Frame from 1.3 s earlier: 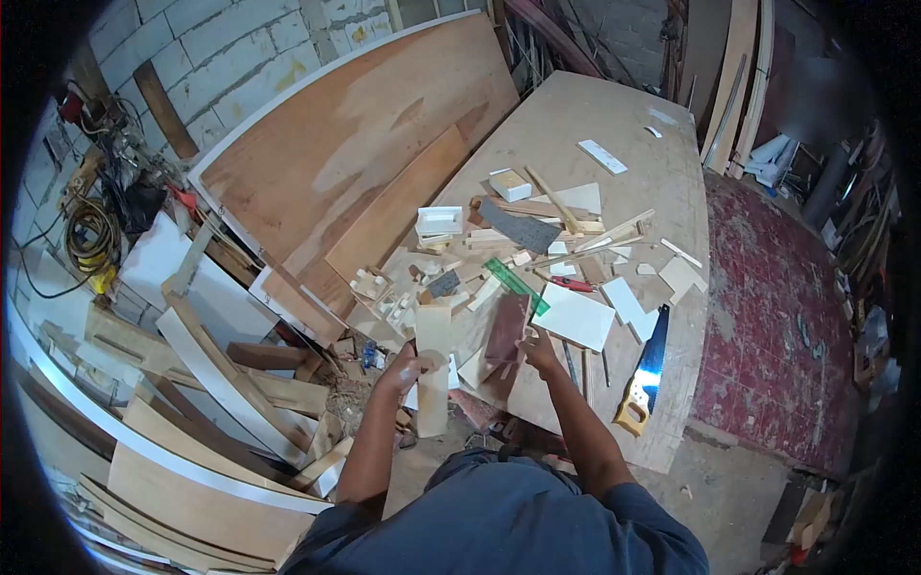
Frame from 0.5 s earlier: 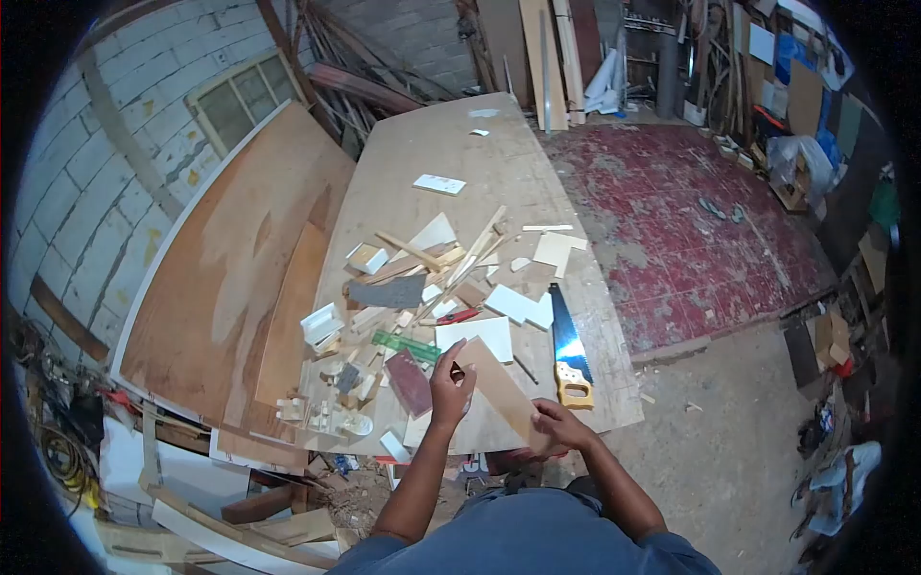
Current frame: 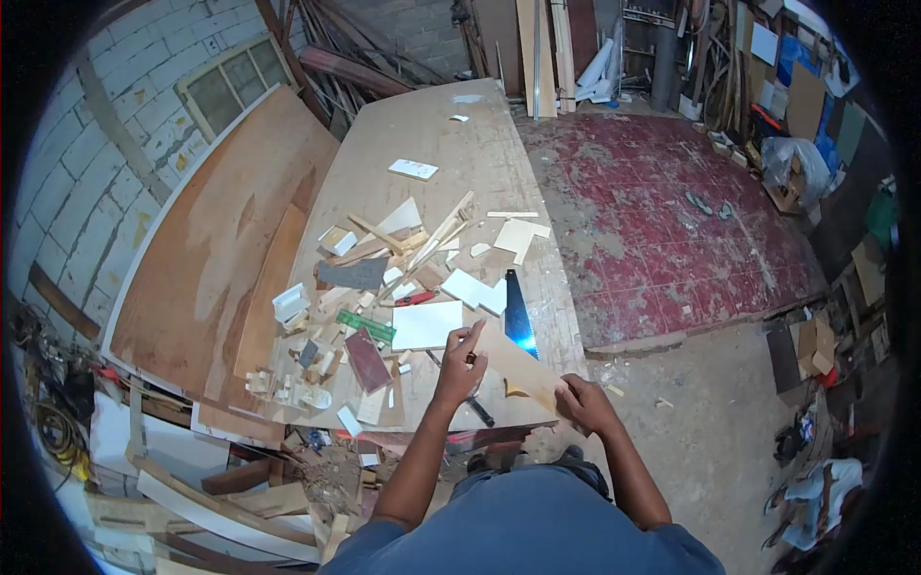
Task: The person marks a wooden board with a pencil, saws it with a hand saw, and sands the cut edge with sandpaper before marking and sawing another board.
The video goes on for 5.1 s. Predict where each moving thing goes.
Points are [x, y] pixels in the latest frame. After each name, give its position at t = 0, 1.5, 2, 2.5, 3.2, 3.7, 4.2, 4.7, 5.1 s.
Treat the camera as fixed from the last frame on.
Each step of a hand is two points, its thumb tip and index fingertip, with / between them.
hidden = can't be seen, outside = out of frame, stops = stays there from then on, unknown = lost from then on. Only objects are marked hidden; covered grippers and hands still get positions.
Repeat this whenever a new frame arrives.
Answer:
long pale wooden board: [521, 369] [614, 397] [565, 396] [553, 392] [520, 404] [540, 404] [533, 403] [531, 402] [552, 403]
metal file with black handle: [462, 391] [462, 391] [462, 391] [462, 391] [447, 388] [428, 405] [402, 346] stops
left hand: [483, 355]/[482, 321] [527, 424]/[512, 402] [513, 438]/[498, 410] [530, 419]/[532, 390] [475, 421]/[453, 394] [439, 442]/[430, 430] [410, 374]/[390, 367] [502, 408]/[496, 384] [496, 420]/[498, 411]
right hand: [559, 390]/[562, 382] [607, 406]/[608, 402] [554, 403]/[556, 405] [549, 416]/[556, 422] [565, 393]/[563, 380] [581, 402]/[584, 378] [574, 399]/[578, 379] [560, 406]/[566, 380] [490, 387]/[491, 377]

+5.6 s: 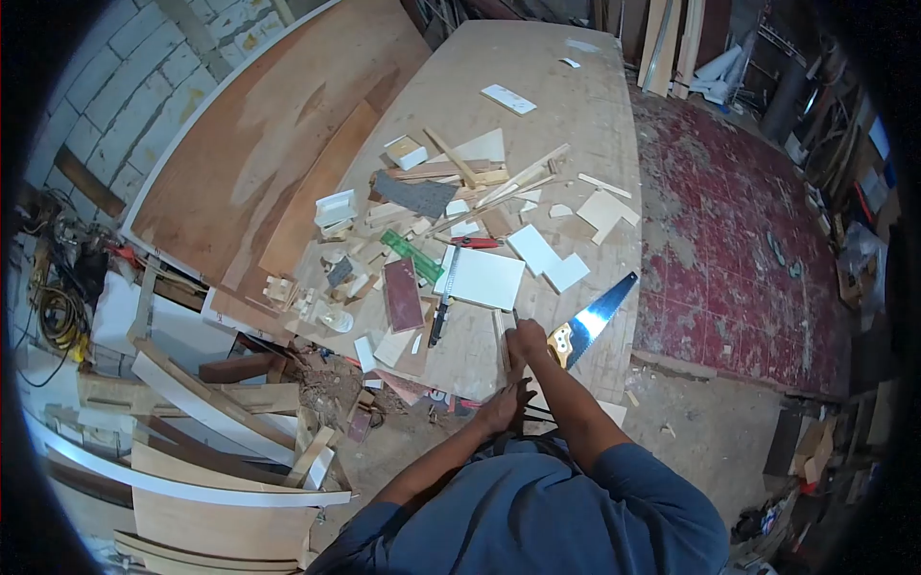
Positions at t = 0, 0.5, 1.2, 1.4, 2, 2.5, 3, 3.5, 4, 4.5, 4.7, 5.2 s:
hand saw with yellow handle: [589, 323] [583, 331] [594, 328] [598, 336] [664, 323] [692, 365] [734, 400] [734, 418] [660, 394] [622, 419] [615, 415] [616, 412]
dark pencil: [517, 319] [567, 359] [631, 409] [625, 407] [689, 371] hidden hidden hidden hidden hidden hidden hidden
left hand: [522, 407]/[533, 384] [538, 362]/[515, 348] [551, 345]/[524, 343] [561, 353]/[551, 352] [661, 372]/[662, 345] [704, 429]/[713, 396] [585, 421]/[592, 394] [583, 409]/[593, 385] [589, 403]/[609, 387] [567, 405]/[554, 404] [559, 400]/[546, 398] [558, 401]/[551, 399]
right hand: [514, 331]/[517, 333] [602, 367]/[603, 362] [619, 425]/[634, 404] [617, 420]/[626, 401] [679, 381]/[678, 361] [706, 408]/[702, 400] [749, 420]/[754, 409] [768, 409]/[768, 410] [737, 400]/[721, 408] [660, 423]/[658, 427] [652, 421]/[652, 423] [654, 418]/[653, 422]

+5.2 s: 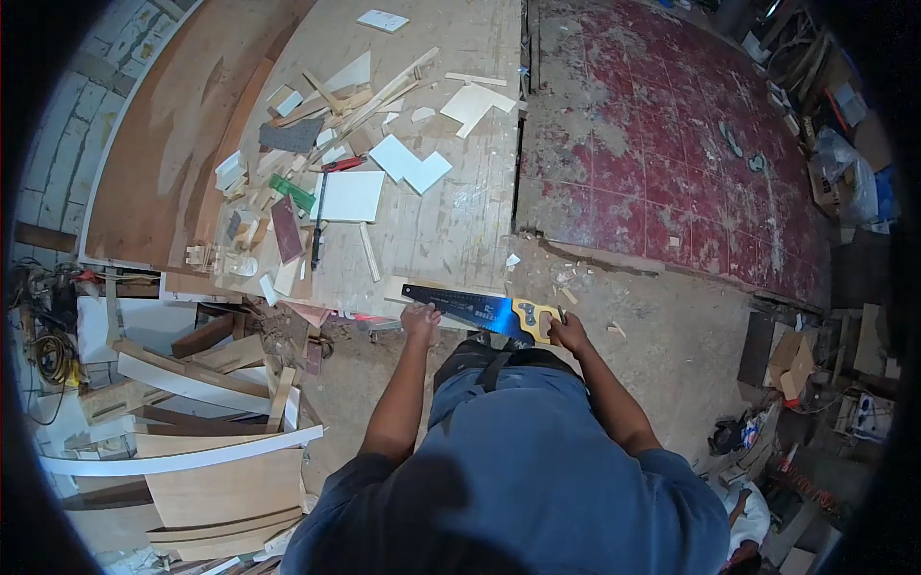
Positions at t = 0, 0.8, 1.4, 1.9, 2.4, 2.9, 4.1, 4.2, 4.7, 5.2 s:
left hand: [433, 304]/[426, 302] [441, 303]/[422, 280] [461, 310]/[422, 282] [455, 317]/[459, 287] [452, 316]/[461, 288] [449, 313]/[457, 287] [448, 314]/[456, 287] [448, 313]/[458, 287] [462, 308]/[450, 278] [477, 297]/[436, 268]

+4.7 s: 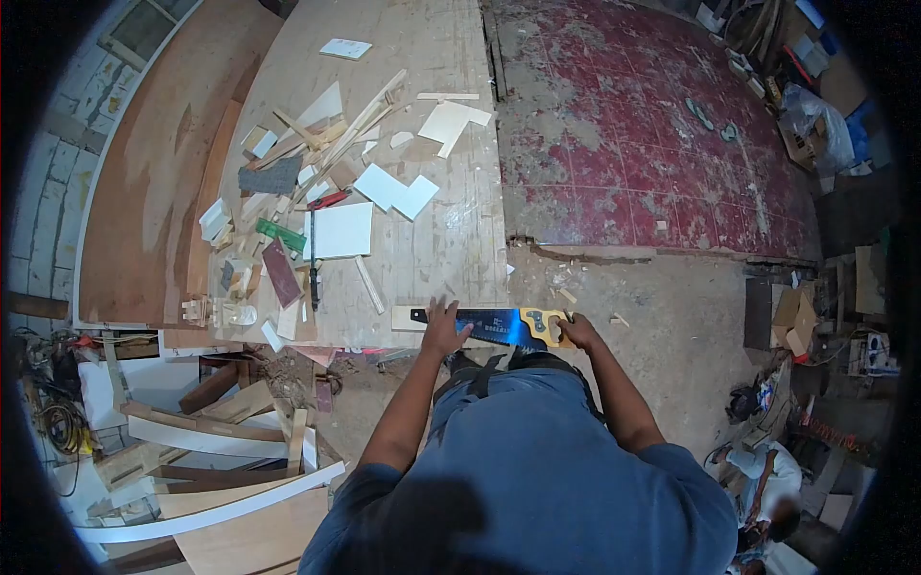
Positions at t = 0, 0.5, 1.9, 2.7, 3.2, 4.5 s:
left hand: [471, 327]/[454, 300] [484, 314]/[439, 292] [489, 320]/[439, 290] [489, 324]/[441, 293] [486, 324]/[427, 301] [487, 323]/[420, 307]

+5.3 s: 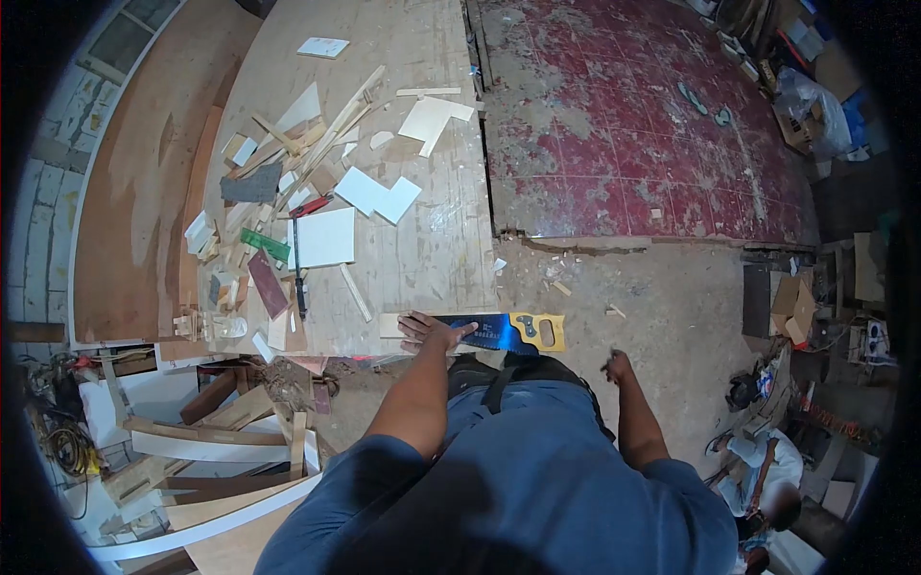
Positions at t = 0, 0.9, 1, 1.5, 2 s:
dark pencil: [607, 364] [558, 346] [551, 343] [511, 329] [506, 314]
right hand: [606, 359]/[606, 349] [555, 377]/[557, 379] [542, 371]/[543, 374] [498, 333]/[494, 330] [492, 307]/[489, 308]

